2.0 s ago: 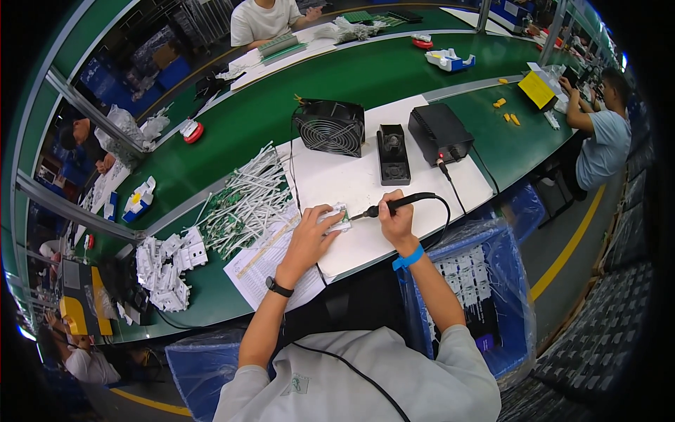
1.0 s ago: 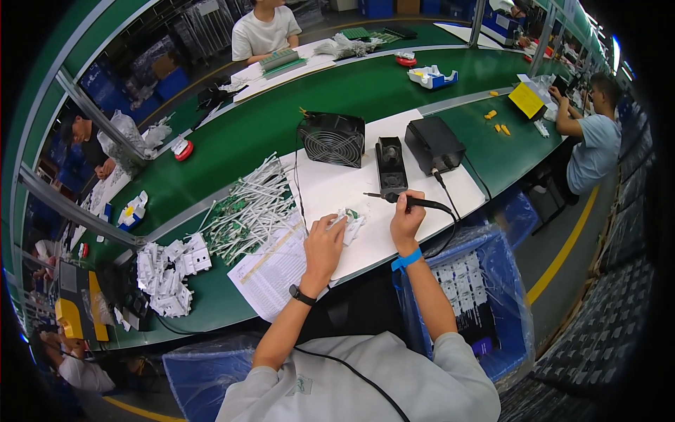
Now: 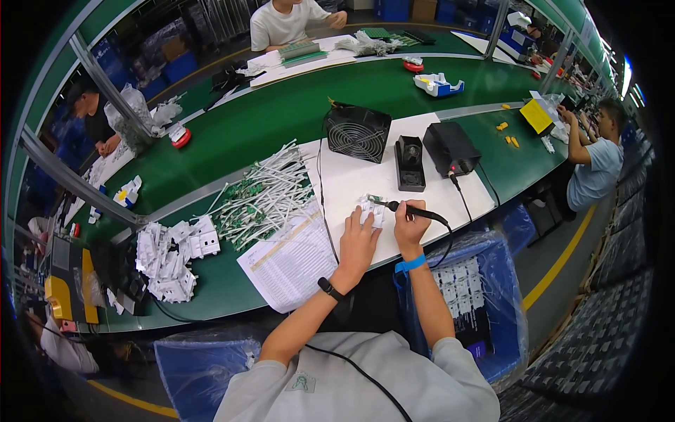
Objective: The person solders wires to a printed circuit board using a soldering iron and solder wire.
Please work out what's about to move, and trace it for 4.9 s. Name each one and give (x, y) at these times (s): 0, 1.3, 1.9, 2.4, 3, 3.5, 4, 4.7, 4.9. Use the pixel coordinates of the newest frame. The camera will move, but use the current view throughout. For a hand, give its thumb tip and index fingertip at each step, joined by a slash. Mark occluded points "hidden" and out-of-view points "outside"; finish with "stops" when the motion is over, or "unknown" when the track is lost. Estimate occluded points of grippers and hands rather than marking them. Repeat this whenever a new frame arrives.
black soldering iron: (405, 209) (403, 206) (419, 201) (424, 201) (412, 199) (409, 200) (409, 199) (436, 193) (445, 162)
white plastic housing with wired circuit board: (370, 211) (368, 210) (368, 209) (366, 204) (359, 197) stops
left hand: (378, 230)/(370, 214) (377, 230)/(369, 214) (373, 231)/(367, 214) (357, 233)/(358, 216) (366, 228)/(361, 211) stops
right hand: (397, 201)/(403, 203) (397, 198)/(399, 202) (418, 194)/(418, 198) (425, 194)/(423, 198) (410, 196)/(412, 197) (405, 196)/(408, 197) (406, 195)/(408, 197) (438, 186)/(438, 189) (444, 156)/(444, 159)

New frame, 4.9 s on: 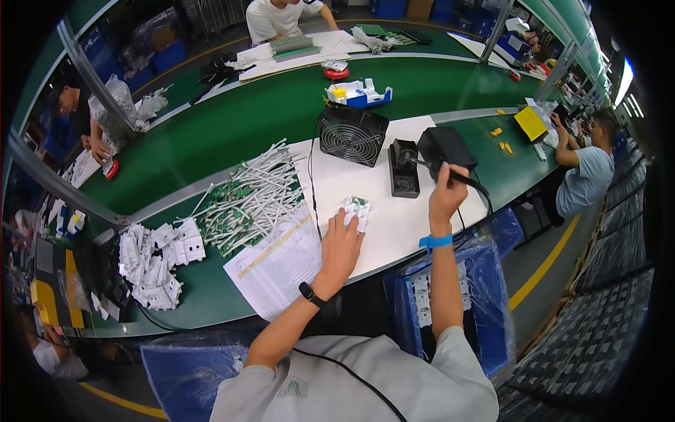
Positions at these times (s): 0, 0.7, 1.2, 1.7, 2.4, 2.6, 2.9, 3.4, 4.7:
black soldering iron: (445, 172) (419, 162) (418, 155) stops
white plastic housing with wired circuit board: (355, 212) (350, 219) (338, 231) (194, 180) (125, 187) stops
white plastic housing: (190, 245) (190, 245) (190, 245) (190, 245) (190, 245) (192, 245) (183, 245) (174, 230) (258, 257)
small green circuit board with white wire: hidden hidden hidden hidden (203, 195) (211, 195) (200, 180) (227, 161) (271, 245)
left hand: (360, 234)/(354, 218) (359, 236)/(353, 218) (357, 234)/(352, 217) (232, 181)/(219, 171) (195, 222)/(179, 211) (201, 263)/(185, 235) (193, 259)/(176, 236) (174, 238)/(191, 215) (263, 262)/(268, 252)
right hand: (443, 164)/(443, 167) (410, 161)/(411, 159) (406, 153)/(409, 148) (399, 200)/(405, 195) (214, 201)/(213, 192) (218, 191)/(212, 182) (207, 178)/(205, 172) (219, 171)/(230, 171) (273, 246)/(269, 237)

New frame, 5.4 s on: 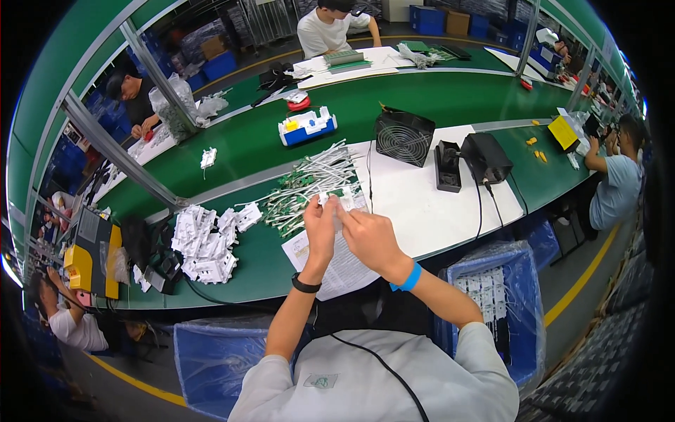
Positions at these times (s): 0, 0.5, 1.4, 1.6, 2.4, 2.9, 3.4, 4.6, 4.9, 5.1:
black soldering iron: (464, 156) (464, 156) (469, 170) (478, 184) (450, 199) stops
white plastic housing: (335, 204) (391, 223) (408, 214) (411, 212) (404, 208) (404, 208) hidden hidden hidden hidden
small green circuit board with white wire: (336, 197) (398, 215) (412, 209) (415, 208) (411, 206) (411, 206) hidden hidden hidden hidden
left hand: (333, 197)/(331, 199) (394, 218)/(385, 203) (410, 212)/(407, 192) (407, 213)/(402, 189) (397, 222)/(407, 211) (398, 221)/(408, 211) unknown
right hand: (346, 224)/(339, 211) (446, 169)/(450, 172) (463, 165)/(469, 165) (471, 178)/(479, 178) (447, 192)/(450, 194) (446, 190)/(447, 192) stops

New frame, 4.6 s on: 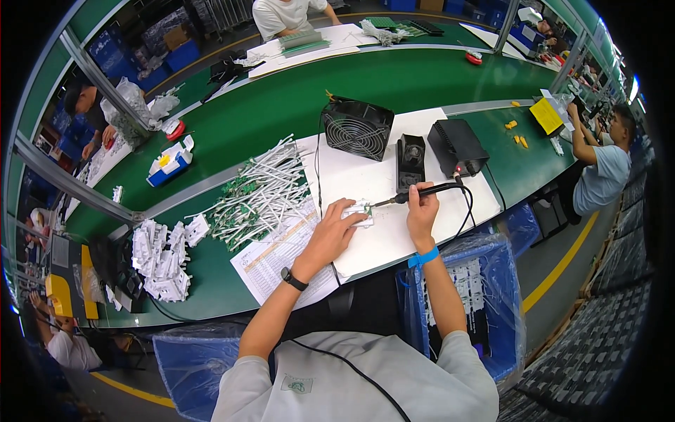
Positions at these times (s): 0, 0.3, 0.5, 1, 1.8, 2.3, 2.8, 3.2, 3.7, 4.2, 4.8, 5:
black soldering iron: (415, 194) (414, 195) (413, 195) (420, 196) (410, 202) (410, 202) (410, 202) (431, 195) (415, 194) (406, 199) stops
white plastic housing: hidden hidden hidden (359, 213) (358, 211) (357, 211) (357, 211) (364, 206) stops
small green circuit board with white wire: hidden hidden hidden (367, 210) (366, 208) (366, 208) (366, 207) (370, 199) (374, 195) stops
right hand: (411, 185)/(412, 189) (411, 186)/(411, 190) (411, 185)/(411, 189) (421, 185)/(419, 190) (404, 193)/(406, 198) (404, 192)/(406, 197) (404, 192)/(406, 197) (422, 187)/(424, 186) (407, 190)/(412, 188) (400, 192)/(403, 195) (394, 194)/(397, 196) (393, 194)/(397, 195)

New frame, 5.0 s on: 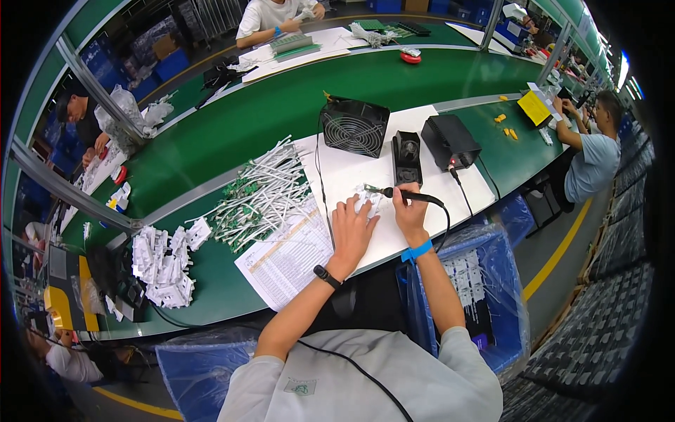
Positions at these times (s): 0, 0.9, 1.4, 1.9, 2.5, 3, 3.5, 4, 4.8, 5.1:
black soldering iron: (402, 194) (412, 195) (412, 196) (412, 194) (412, 195) (443, 173) (419, 149) stops
white plastic housing: (367, 199) (368, 198) (368, 196) (364, 195) (363, 196) (358, 193) (351, 192) (229, 151) (123, 196) (123, 196)
small green circuit board with white wire: (369, 189) (369, 189) (370, 189) (370, 189) (371, 189) (370, 189) (372, 191) (266, 140) hidden hidden
left hand: (374, 217)/(367, 203) (374, 217)/(368, 203) (374, 218)/(368, 202) (374, 218)/(367, 201) (374, 218)/(368, 202) (374, 218)/(367, 202) (375, 219)/(369, 203) (270, 162)/(259, 151) (212, 240)/(196, 227) (207, 232)/(188, 211)
right hand: (392, 188)/(396, 189) (405, 187)/(407, 189) (406, 188)/(408, 191) (407, 185)/(408, 189) (406, 187)/(408, 190) (440, 165)/(438, 169) (409, 146)/(413, 144) (409, 199)/(412, 200) (228, 195)/(228, 192) (229, 191)/(229, 185)

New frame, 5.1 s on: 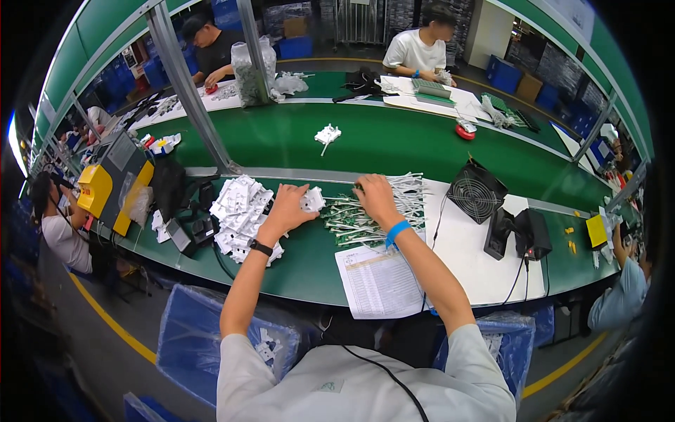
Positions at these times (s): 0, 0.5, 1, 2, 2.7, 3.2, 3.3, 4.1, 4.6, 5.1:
black soldering iron: (514, 225) (514, 225) (514, 225) (514, 225) (514, 225) (514, 225) (514, 225) (528, 254) (501, 268) (490, 270)
white plastic housing: (311, 199) (340, 182) (369, 193) (407, 226) (404, 249) (430, 236) (432, 239) (466, 268) (473, 267) (474, 261)
small green circuit board with white wire: (359, 187) (411, 162) (401, 198) (410, 226) (402, 238) (416, 222) (420, 225) (462, 264) stops
left hand: (316, 214)/(306, 185) (346, 193)/(330, 166) (351, 179)/(350, 176) (378, 202)/(380, 206) (388, 232)/(388, 227) (412, 224)/(406, 214) (421, 230)/(418, 219) (461, 265)/(461, 251) (454, 278)/(462, 267) (450, 274)/(461, 264)
right hand: (356, 190)/(359, 185) (412, 156)/(409, 145) (402, 202)/(405, 198) (407, 228)/(412, 223) (409, 237)/(405, 235) (413, 257)/(412, 243) (439, 258)/(435, 253) (528, 248)/(529, 245) (499, 260)/(501, 261) (486, 262)/(488, 264)

